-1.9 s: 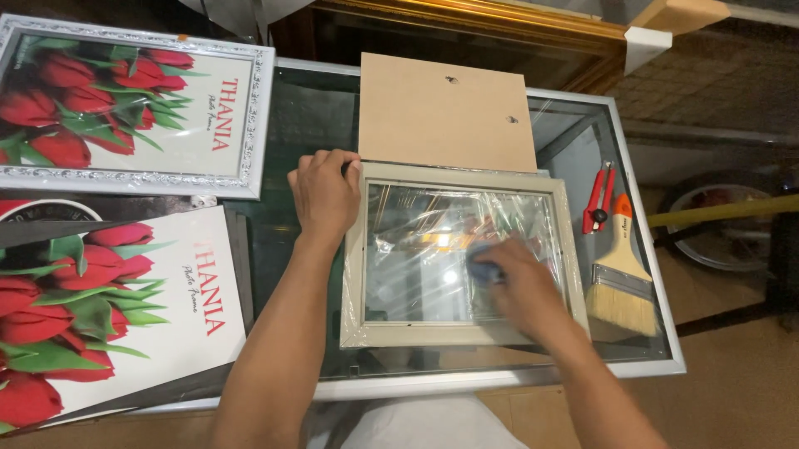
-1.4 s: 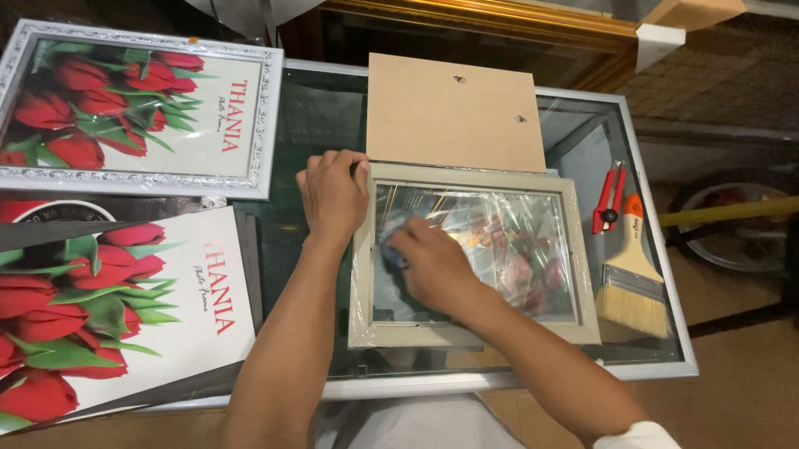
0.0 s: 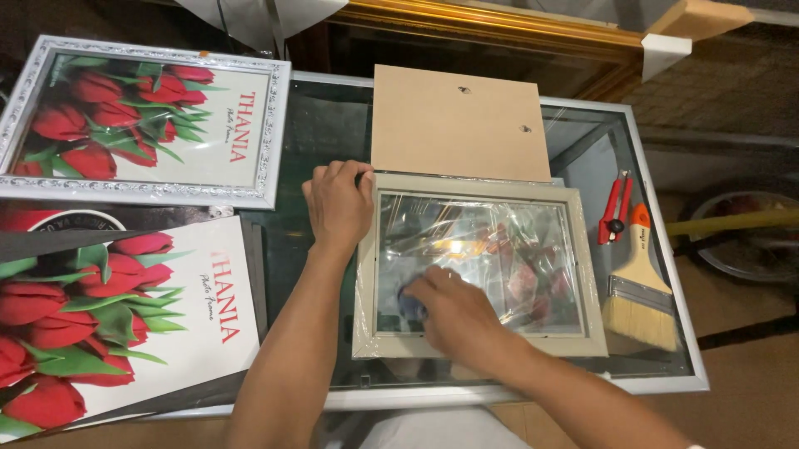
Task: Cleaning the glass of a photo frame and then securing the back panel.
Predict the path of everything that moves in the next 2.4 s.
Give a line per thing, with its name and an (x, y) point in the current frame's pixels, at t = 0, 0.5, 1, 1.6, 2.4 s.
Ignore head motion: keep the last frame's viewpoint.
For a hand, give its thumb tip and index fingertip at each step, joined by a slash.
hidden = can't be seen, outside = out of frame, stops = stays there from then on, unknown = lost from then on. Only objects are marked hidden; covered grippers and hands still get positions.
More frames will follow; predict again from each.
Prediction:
blue cleaning cloth: (411, 303) (438, 315) (549, 218) (448, 305) (611, 145)
right hand: (435, 319)/(414, 297) (459, 342)/(436, 312) (564, 231)/(547, 215) (458, 331)/(443, 301) (625, 169)/(652, 130)

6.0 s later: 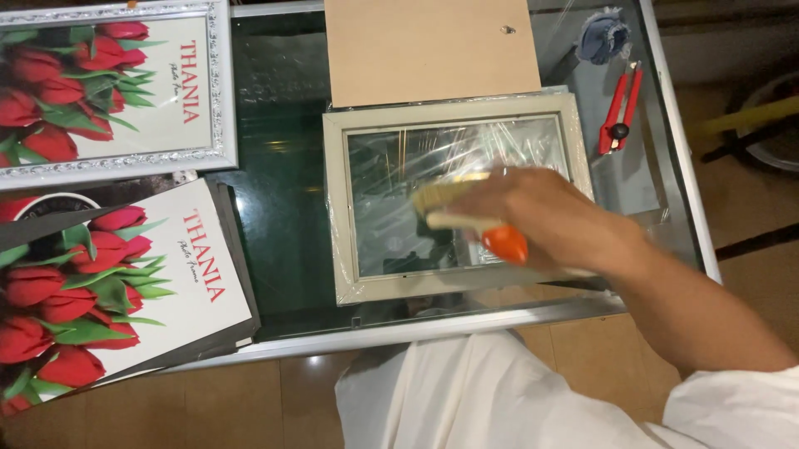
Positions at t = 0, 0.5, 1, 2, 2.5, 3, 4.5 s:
paintbrush with orange-tipped handle: (464, 215) (520, 141) (543, 116) (453, 281) (381, 314) (611, 228) (658, 121)
right hand: (497, 230)/(452, 217) (519, 159)/(499, 134) (535, 134)/(528, 105) (462, 299)/(439, 280) (376, 330)/(366, 314) (594, 222)/(597, 203) (676, 111)/(706, 99)

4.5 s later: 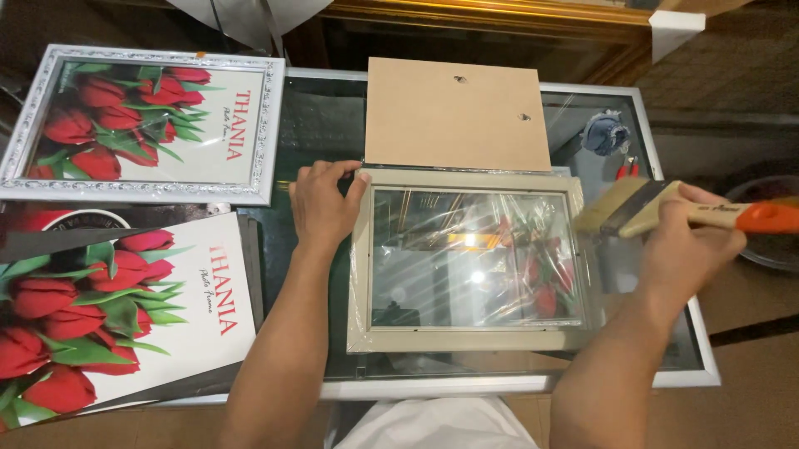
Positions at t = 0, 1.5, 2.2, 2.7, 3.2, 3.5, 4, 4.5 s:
paintbrush with orange-tipped handle: (662, 210) (469, 193) (663, 249) (608, 316) (529, 236) (530, 264) (447, 244) (455, 316)
right hand: (677, 203)/(702, 196) (476, 192)/(485, 172) (663, 257)/(663, 224) (619, 332)/(593, 318) (533, 254)/(524, 229) (539, 287)/(528, 269) (464, 263)/(444, 244) (471, 322)/(446, 285)

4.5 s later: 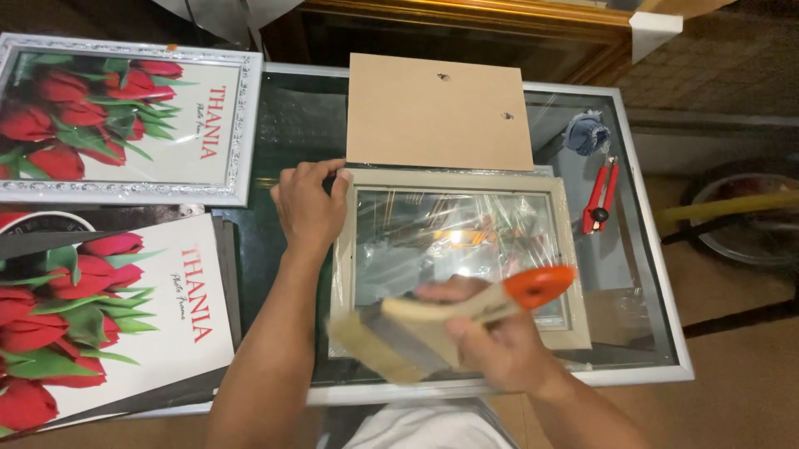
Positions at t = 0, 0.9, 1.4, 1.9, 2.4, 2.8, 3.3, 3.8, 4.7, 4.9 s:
paintbrush with orange-tipped handle: (437, 324) (415, 275) (593, 255) (592, 229) (423, 197) (634, 183) (602, 333) (526, 312) (415, 213) (390, 267)
right hand: (454, 330)/(428, 293) (393, 284)/(401, 255) (580, 254)/(582, 235) (597, 232)/(598, 206) (426, 200)/(422, 175) (628, 187)/(638, 153) (598, 352)/(581, 341) (544, 332)/(511, 309) (420, 228)/(404, 208) (384, 293)/(361, 273)

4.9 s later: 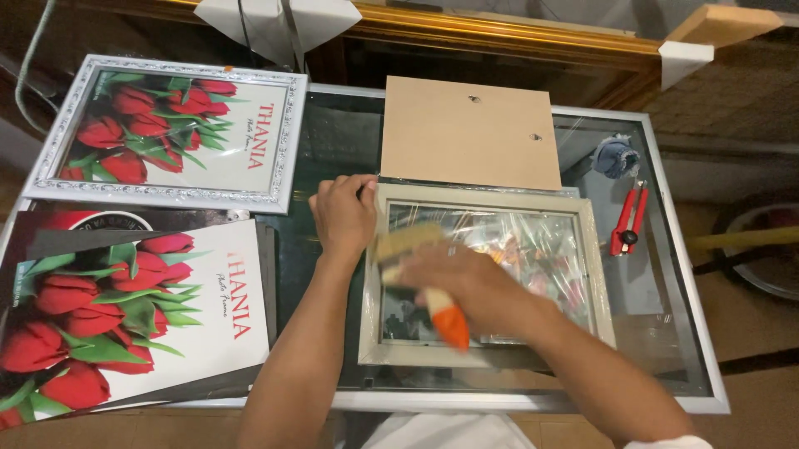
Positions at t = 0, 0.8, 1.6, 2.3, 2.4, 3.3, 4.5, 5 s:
paintbrush with orange-tipped handle: (422, 277) (454, 284) (511, 325) (548, 309) (549, 238) (604, 225) (511, 276) (435, 321)
left hand: (372, 187)/(375, 184) (445, 303)/(440, 294) (476, 346)/(463, 329) (521, 324)/(502, 307) (529, 247)/(506, 238) (584, 234)/(575, 223) (490, 261)/(488, 221) (352, 273)/(351, 243)
right hand: (415, 301)/(395, 281) (557, 229)/(559, 194) (556, 223)/(557, 204) (569, 216)/(561, 203) (574, 214)/(563, 201) (601, 204)/(574, 192) (453, 351)/(495, 233) (392, 367)/(383, 280)

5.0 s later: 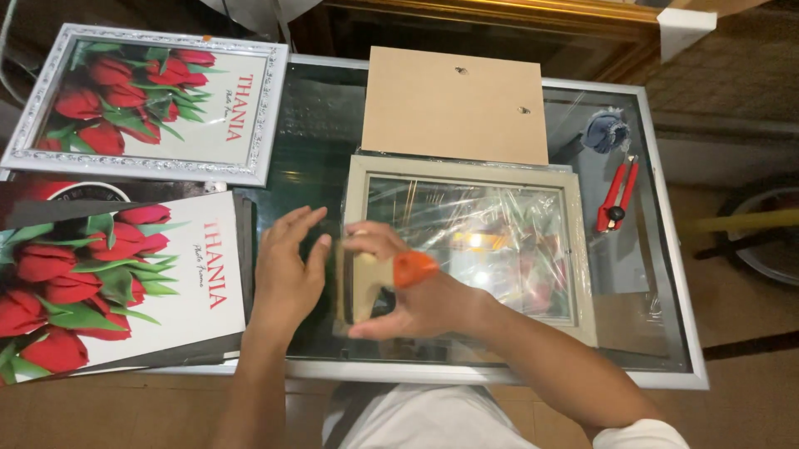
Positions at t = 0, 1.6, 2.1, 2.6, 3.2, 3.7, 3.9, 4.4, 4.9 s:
paintbrush with orange-tipped handle: (372, 277) (672, 250) stops
red tulip insert sheet: (112, 284) (168, 270) (474, 185) (462, 250) (462, 250) (462, 250) (462, 250) (462, 250) hidden
tan back panel with hangers: (456, 105) (456, 105) (456, 105) (456, 105) (456, 105) (456, 105) (454, 103) (472, 93) (472, 239)
left hand: (323, 243)/(323, 214) (29, 216)/(19, 172) (357, 197)/(361, 182) (328, 234)/(359, 218) (367, 216)/(350, 176) (371, 167)/(358, 168) (364, 149)/(348, 147) (373, 120)/(366, 118) (360, 289)/(350, 272)
right hand: (356, 333)/(346, 246) (531, 258)/(542, 187) (597, 208)/(595, 196) (595, 268)/(567, 248) (560, 221)/(563, 193) (536, 176)/(542, 174) (540, 155)/(555, 143) (569, 129)/(568, 115) (570, 296)/(576, 271)

